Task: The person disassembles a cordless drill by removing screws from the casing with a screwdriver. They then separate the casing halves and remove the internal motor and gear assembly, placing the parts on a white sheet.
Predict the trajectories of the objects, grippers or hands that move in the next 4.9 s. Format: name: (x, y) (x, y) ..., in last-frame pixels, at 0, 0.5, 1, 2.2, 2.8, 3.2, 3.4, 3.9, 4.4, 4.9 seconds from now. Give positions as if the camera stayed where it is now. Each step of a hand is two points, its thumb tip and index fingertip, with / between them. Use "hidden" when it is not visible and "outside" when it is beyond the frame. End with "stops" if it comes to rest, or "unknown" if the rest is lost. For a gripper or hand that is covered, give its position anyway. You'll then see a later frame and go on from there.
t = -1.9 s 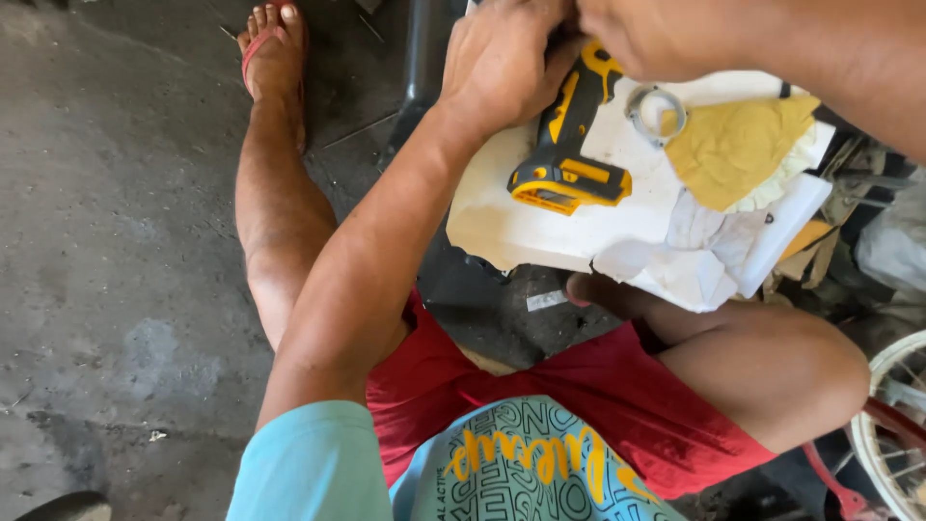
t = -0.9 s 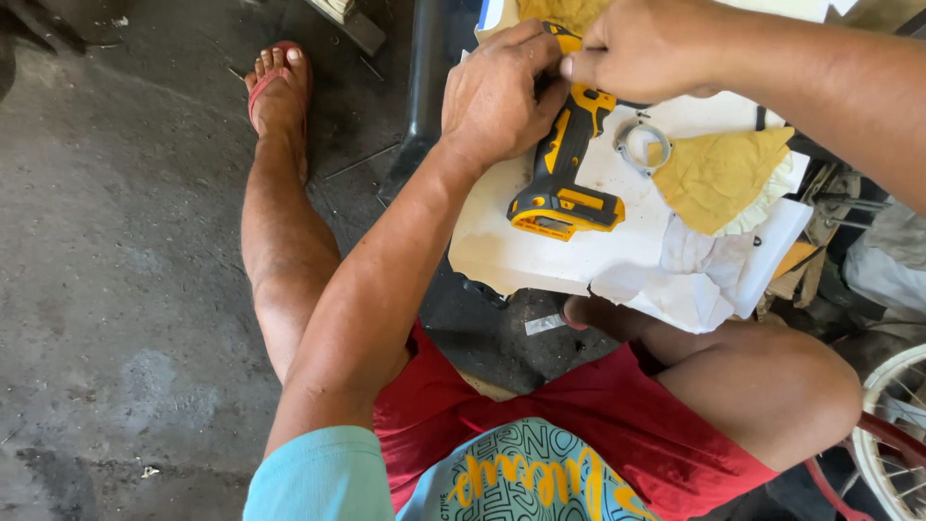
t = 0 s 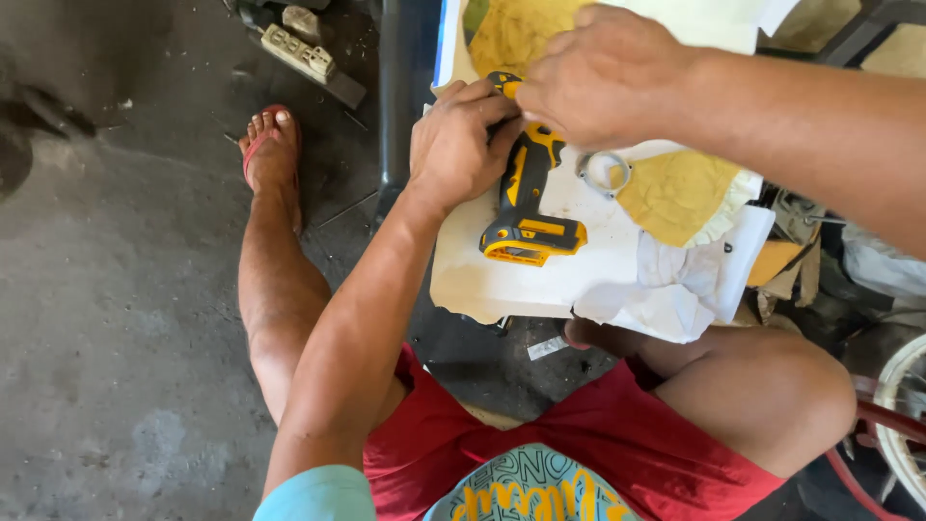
yellow and black cordless drill: (527, 177) (514, 176) (520, 169) (514, 173) (508, 176) (509, 172) (509, 177) (510, 175) (508, 171) (477, 168)
small metal screwdriver: hidden hidden hidden hidden hidden hidden hidden hidden (623, 99) (800, 182)
left hand: (519, 117)/(512, 117) (522, 123)/(517, 112) (517, 123)/(502, 111) (517, 112)/(515, 107) (520, 110)/(518, 104) (516, 111)/(508, 110) (521, 114)/(504, 107) (532, 108)/(510, 113) (533, 100)/(496, 110) (519, 122)/(507, 116)
right hand: (519, 106)/(551, 102) (530, 98)/(548, 119) (521, 91)/(534, 98) (525, 99)/(553, 97) (530, 88)/(552, 119) (520, 76)/(563, 109) (523, 94)/(536, 101) (532, 96)/(556, 102) (606, 116)/(603, 90) (786, 185)/(789, 164)

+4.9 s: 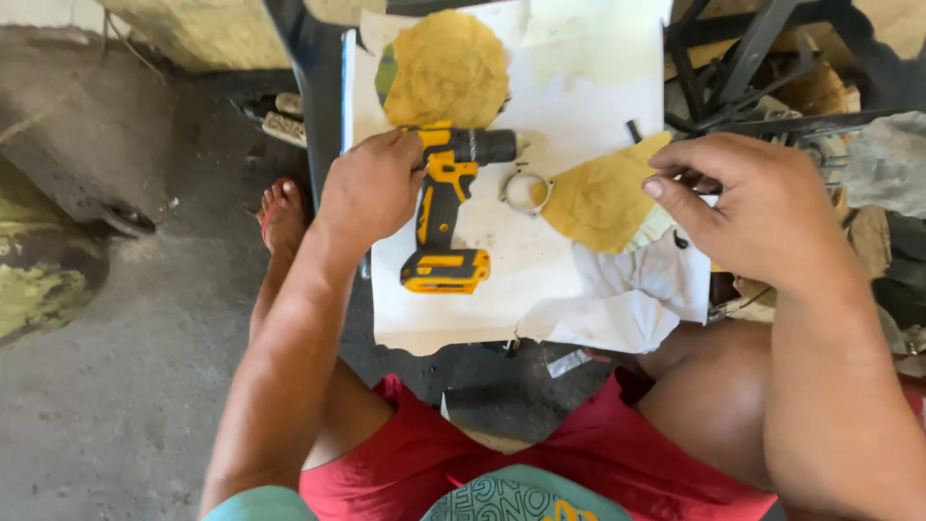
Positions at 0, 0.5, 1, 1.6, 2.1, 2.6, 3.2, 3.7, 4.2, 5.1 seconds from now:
yellow and black cordless drill: (441, 203) (413, 195) (409, 174) (409, 174) (409, 174) (381, 142) (384, 198) (387, 213) (379, 228) (380, 219)
small metal screwdriver: (668, 177) (773, 207) (745, 193) hidden hidden hidden (614, 87) (455, 84) (455, 103) (455, 112)
large white sheet: (521, 174) (521, 174) (544, 174) (504, 164) (479, 129) stops
left hand: (420, 167)/(407, 164) (482, 151)/(470, 146) (398, 102)/(386, 118) (337, 123)/(317, 123) (394, 127)/(349, 122) (404, 174)/(354, 128) (378, 216)/(383, 163) (450, 97)/(438, 110) (457, 134)/(453, 137) (448, 125)/(445, 129)
right hand: (653, 182)/(656, 161) (758, 214)/(759, 193) (713, 209)/(705, 171) (607, 160)/(644, 82) (555, 101)/(562, 35) (538, 167)/(540, 127) (539, 165)/(534, 131) (458, 92)/(458, 86) (458, 112)/(465, 106) (458, 112)/(475, 120)

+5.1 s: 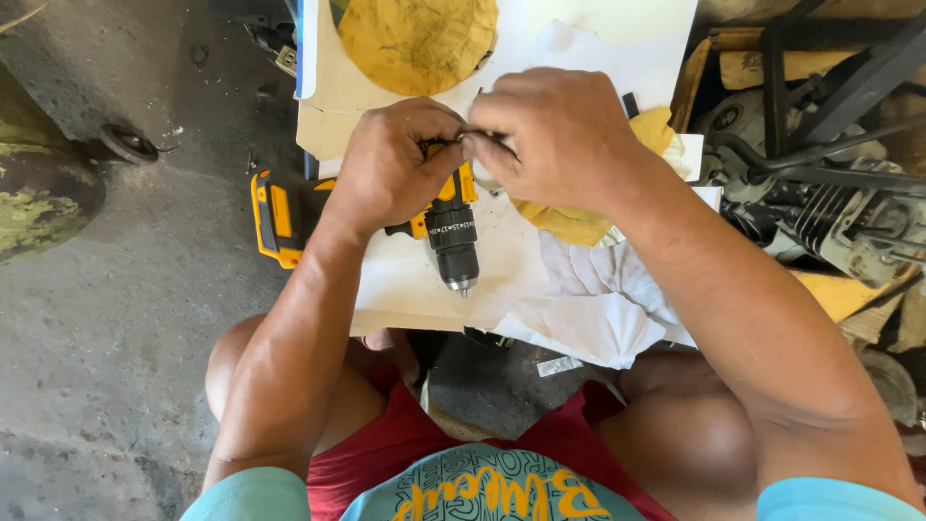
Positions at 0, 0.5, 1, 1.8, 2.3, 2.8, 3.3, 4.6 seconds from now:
yellow and black cordless drill: (383, 210) (415, 177) (449, 149) (433, 179) stops
small metal screwdriver: (475, 133) (482, 128) (488, 123) hidden hidden hidden (453, 144) hidden
left hand: (465, 143)/(462, 147) (455, 151)/(449, 147) (471, 128)/(469, 129) (463, 149)/(457, 144) (472, 149)/(459, 152) (470, 152)/(459, 154) (465, 152)/(453, 155) (464, 155)/(458, 149)
right hand: (479, 134)/(497, 146) (472, 138)/(490, 166) (495, 133)/(522, 127) (463, 121)/(499, 165) (460, 141)/(476, 168) (470, 142)/(504, 158) (464, 138)/(491, 169) (452, 148)/(469, 184)

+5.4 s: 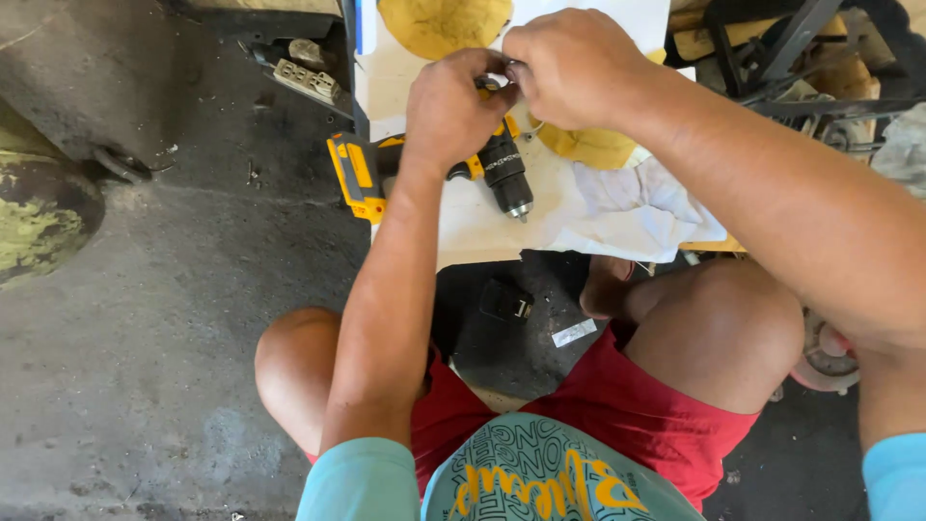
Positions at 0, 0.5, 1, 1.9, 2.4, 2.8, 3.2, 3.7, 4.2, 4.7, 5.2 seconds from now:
yellow and black cordless drill: (438, 159) (440, 154) (446, 145) (498, 40) (515, 78) (458, 109) (439, 80) (464, 95) (499, 110) (484, 95) (475, 70)
small metal screwdriver: hidden hidden hidden hidden hidden hidden hidden (631, 29) (528, 138) (507, 126) (512, 118)
left hand: (508, 88)/(504, 69) (509, 82)/(495, 84) (466, 177)/(430, 133) (560, 78)/(485, 46) (552, 111)/(494, 77) (493, 86)/(453, 43) (472, 71)/(392, 28) (498, 74)/(404, 17) (504, 87)/outside (518, 70)/outside (522, 68)/outside
right hand: (521, 70)/(532, 80) (510, 61)/(522, 66) (582, 58)/(560, 61) outside (618, 30)/outside (609, 10)/outside (552, 96)/(545, 101) outside (571, 139)/(568, 123) (545, 136)/(554, 142) (526, 121)/(558, 169)

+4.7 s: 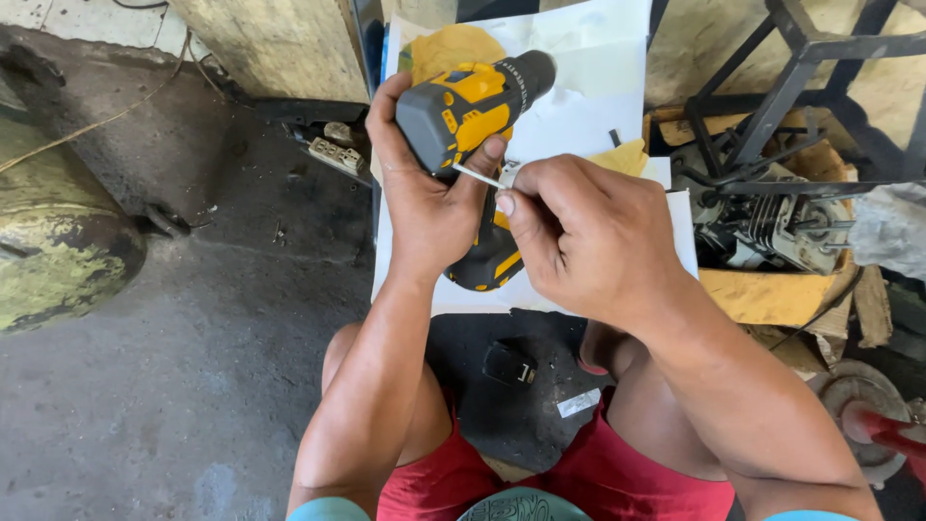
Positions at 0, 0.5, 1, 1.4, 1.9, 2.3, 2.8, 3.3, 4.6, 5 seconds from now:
yellow and black cordless drill: (472, 156) (465, 138) (482, 137) stops
small metal screwdriver: (486, 178) (495, 175) (517, 177) (527, 169) (518, 178) (520, 174) (523, 183) stops
left hand: (499, 138)/(411, 75) (505, 138)/(430, 79) (484, 170)/(465, 90) (489, 167)/(465, 83) (484, 179)/(459, 94) (480, 169)/(464, 94) (485, 164)/(464, 96) (477, 163)/(461, 94) (471, 167)/(469, 97) (475, 168)/(461, 96)
right hand: (517, 187)/(525, 192) (507, 178)/(535, 217) (528, 184)/(535, 205) (542, 148)/(524, 192) (524, 184)/(547, 199) (530, 179)/(533, 212) (534, 168)/(529, 226) (549, 167)/(522, 218) (534, 182)/(539, 228) (544, 183)/(521, 222)

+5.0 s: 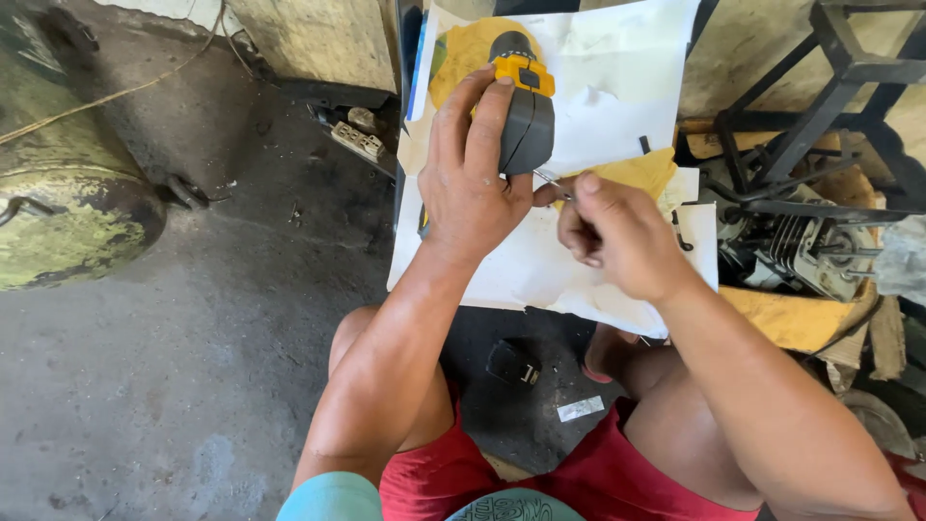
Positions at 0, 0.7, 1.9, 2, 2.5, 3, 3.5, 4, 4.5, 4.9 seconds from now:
yellow and black cordless drill: (518, 127) (504, 158) (513, 152) (509, 151) (505, 151) (502, 151) (503, 155) (504, 132) (514, 118) (526, 119)
small metal screwdriver: (556, 184) (551, 171) (534, 157) (534, 156) (529, 149) (528, 144) (531, 150) (543, 146) (582, 162) (598, 160)
left hand: (507, 162)/(504, 87) (526, 143)/(465, 67) (540, 142)/(483, 76) (536, 142)/(478, 76) (532, 136)/(469, 76) (529, 137)/(469, 78) (529, 140)/(471, 77) (541, 123)/(492, 58) (546, 108)/(612, 90) (529, 131)/(600, 91)
right hand: (579, 181)/(550, 219) (572, 184)/(575, 174) (545, 172)/(541, 157) (555, 167)/(544, 149) (554, 159)/(542, 149) (553, 163)/(543, 148) (558, 155)/(547, 145) (566, 163)/(554, 151) (579, 169)/(582, 165) (607, 173)/(601, 174)

